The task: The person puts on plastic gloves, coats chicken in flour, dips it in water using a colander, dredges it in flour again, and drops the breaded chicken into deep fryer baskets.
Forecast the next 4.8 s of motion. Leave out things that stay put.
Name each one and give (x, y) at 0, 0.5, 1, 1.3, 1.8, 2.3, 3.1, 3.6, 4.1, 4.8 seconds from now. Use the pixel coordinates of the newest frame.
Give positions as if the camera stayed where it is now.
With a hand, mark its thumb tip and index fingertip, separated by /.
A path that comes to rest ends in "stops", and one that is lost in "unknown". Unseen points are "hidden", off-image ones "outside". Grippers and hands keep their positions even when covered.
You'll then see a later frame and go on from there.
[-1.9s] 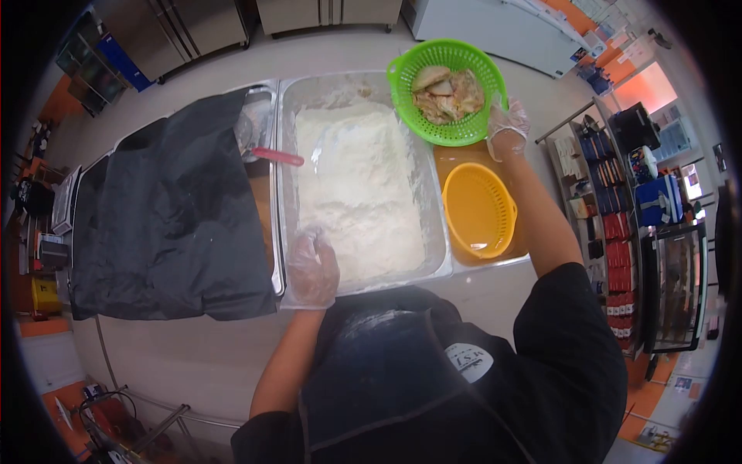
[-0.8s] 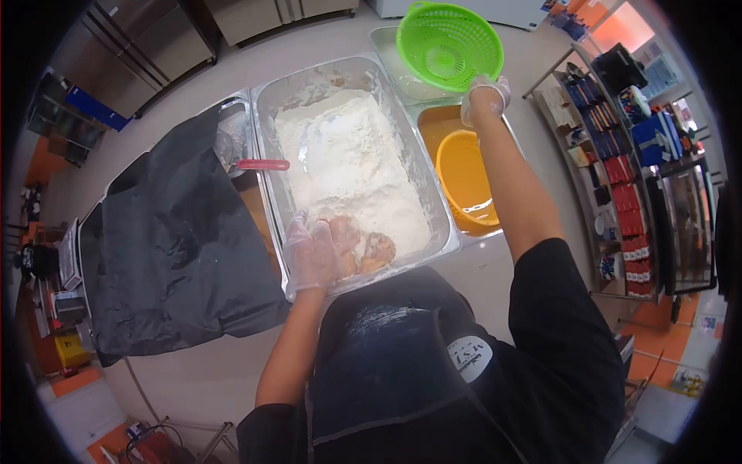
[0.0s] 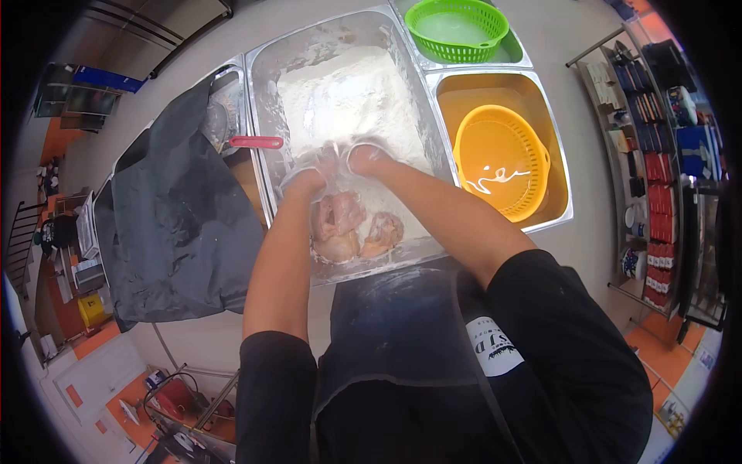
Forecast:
batch of raw chicken pieces: (354, 229) (358, 225) (362, 222) (364, 220) (352, 221) (357, 208) (349, 220) (350, 227) (362, 223) (356, 206)
left hand: (329, 151)/(324, 159) (344, 183)/(332, 190) (354, 181)/(355, 183) (339, 176)/(346, 184) (346, 187)/(350, 194) (328, 181)/(338, 189) (354, 179)/(363, 190) (354, 200)/(344, 191) (339, 182)/(331, 191) (324, 164)/(322, 175)
right hand: (349, 155)/(353, 156) (370, 188)/(380, 188) (367, 199)/(368, 191) (367, 192)/(362, 180) (364, 194)/(367, 190) (364, 175)/(365, 172) (354, 200)/(356, 189) (361, 195)/(362, 185) (369, 191)/(375, 193) (372, 178)/(377, 169)

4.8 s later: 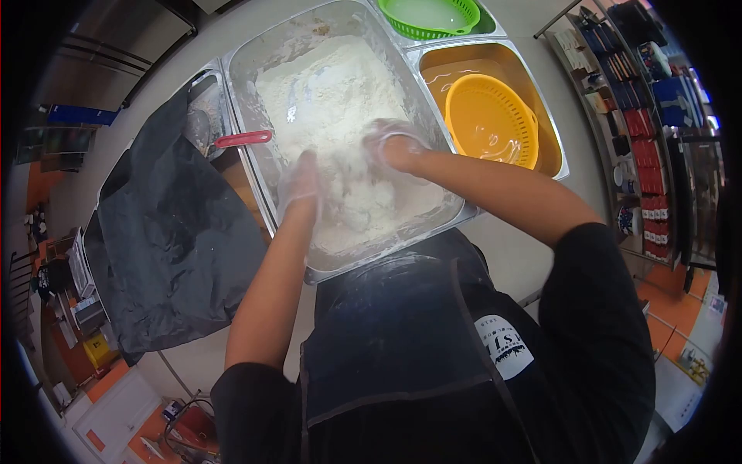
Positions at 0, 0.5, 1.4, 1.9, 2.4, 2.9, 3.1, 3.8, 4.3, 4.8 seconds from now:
batch of raw chicken pieces: (354, 191) (369, 213) (369, 201) (365, 203) (354, 187) (364, 214) (354, 207) (362, 212) stops
left hand: (315, 154)/(314, 167) (352, 170)/(353, 178) (331, 174)/(344, 191) (328, 180)/(323, 192) (337, 154)/(309, 163) (341, 172)/(326, 180) (320, 174)/(321, 186) (350, 165)/(346, 176) (340, 156)/(340, 178) (342, 168)/(334, 177)
right hand: (366, 160)/(369, 151) (363, 172)/(363, 182) (373, 172)/(372, 176) (377, 165)/(377, 175) (353, 175)/(367, 150) (356, 177)/(361, 184) (346, 160)/(352, 168) (352, 177)/(354, 188) (374, 175)/(373, 181) (364, 179)/(363, 189)

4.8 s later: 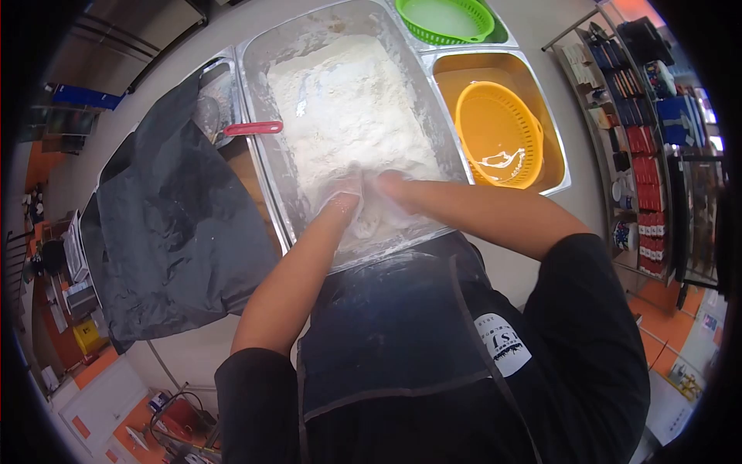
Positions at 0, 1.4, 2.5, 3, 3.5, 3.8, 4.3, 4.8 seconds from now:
batch of raw chicken pieces: (371, 212) (355, 167) (373, 214) (376, 205) (361, 167) (374, 210) (376, 206) (362, 186)
left hand: (349, 166)/(339, 174) (334, 158)/(336, 150) (351, 171)/(357, 180) (342, 167)/(336, 184) (336, 180)/(344, 171) (348, 173)/(341, 185) (352, 160)/(355, 171) (324, 175)/(319, 188)
right hand: (371, 178)/(369, 188) (355, 164)/(349, 158) (372, 174)/(370, 191) (389, 164)/(381, 174) (383, 161)/(373, 158) (378, 174)/(371, 184) (369, 166)/(366, 174) (395, 168)/(392, 168)

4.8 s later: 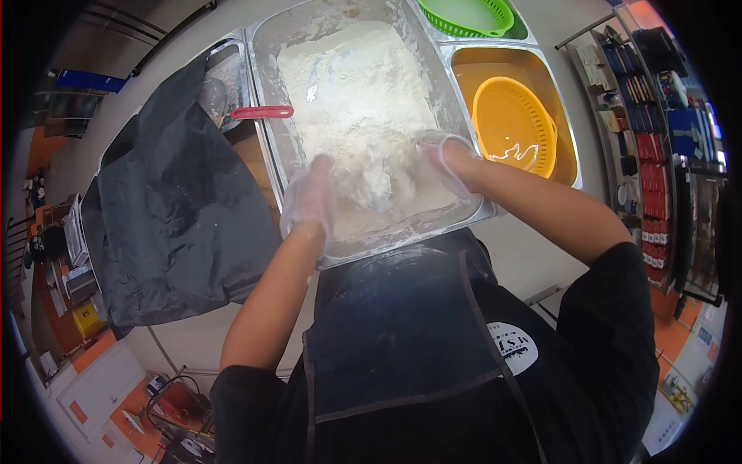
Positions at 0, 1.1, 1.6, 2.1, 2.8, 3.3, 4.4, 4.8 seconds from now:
batch of raw chicken pieces: (373, 176) (385, 193) (395, 205) (384, 195) (386, 194) (372, 186) (393, 190) (396, 192)
left hand: (335, 163)/(328, 176) (354, 166)/(354, 168) (372, 157)/(371, 168) (370, 151)/(371, 164) (365, 168)/(345, 171) (358, 145)/(350, 166) (372, 192)/(349, 171) (387, 199)/(377, 180)
right hand: (408, 159)/(404, 159) (384, 156)/(375, 162) (384, 159)/(381, 166) (387, 155)/(382, 162) (398, 174)/(396, 177) (381, 171)/(376, 160) (433, 177)/(421, 162) (431, 172)/(427, 168)

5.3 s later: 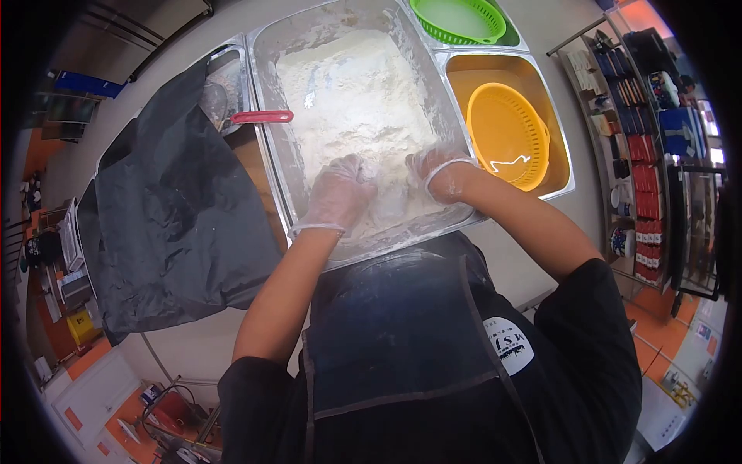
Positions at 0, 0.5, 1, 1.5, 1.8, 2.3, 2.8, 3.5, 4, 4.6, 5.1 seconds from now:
floured chicken piece: (415, 172) (401, 156) (401, 157) (408, 136) (407, 136) (403, 126) (415, 140) (412, 132) (418, 146) (395, 116) (449, 163)
floured chicken piece: hidden hidden hidden hidden hidden hidden (337, 208) (337, 208) (337, 208) (353, 121) (427, 143)
floured chicken piece: hidden hidden hidden hidden hidden (380, 153) (353, 159) (340, 146) (343, 159) hidden hidden
left hand: (371, 183)/(359, 166) (388, 168)/(379, 140) (379, 205)/(364, 193) (395, 203)/(377, 190) (396, 177)/(382, 169) (384, 152)/(372, 145) (341, 146)/(334, 134) (338, 139)/(329, 129) (339, 146)/(331, 130) (363, 125)/(354, 120) (443, 161)/(442, 139)
right hand: (433, 179)/(425, 167) (418, 165)/(404, 152) (417, 161)/(405, 151) (427, 132)/(416, 124) (418, 132)/(411, 126) (412, 130)/(409, 125) (426, 150)/(425, 143) (425, 148)/(422, 136) (434, 146)/(428, 140) (386, 118)/(384, 115) (463, 190)/(469, 159)

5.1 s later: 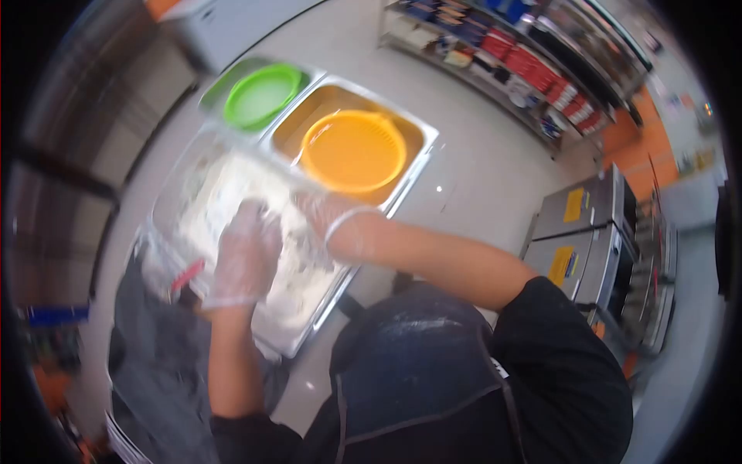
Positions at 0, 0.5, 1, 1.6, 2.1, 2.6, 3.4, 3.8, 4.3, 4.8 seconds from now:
floured chicken piece: (307, 215) (556, 215) (667, 225) (653, 238) (656, 239) hidden hidden hidden hidden hidden
floured chicken piece: (267, 220) (548, 162) (663, 155) (669, 219) hidden hidden hidden hidden hidden hidden
floured chicken piece: hidden hidden hidden hidden hidden hidden (278, 259) (278, 264) (260, 249) (256, 252)
floured chicken piece: hidden hidden hidden hidden hidden hidden (308, 225) (313, 237) (275, 237) (278, 242)
left hand: (275, 225)/(265, 212) (534, 144)/(528, 136) (670, 151)/(668, 146) (683, 208)/(682, 209) (676, 244)/(676, 242) (682, 315)/(686, 328) (271, 260)/(261, 261) (286, 270)/(276, 262) (271, 251)/(247, 241) (265, 259)/(243, 244)
right hand: (316, 226)/(308, 203) (580, 220)/(576, 210) (677, 235)/(675, 234) (656, 238)/(657, 242) (673, 265)/(670, 273) (522, 212)/(516, 215) (299, 205)/(297, 210) (316, 229)/(312, 225) (284, 230)/(273, 229) (278, 230)/(271, 230)

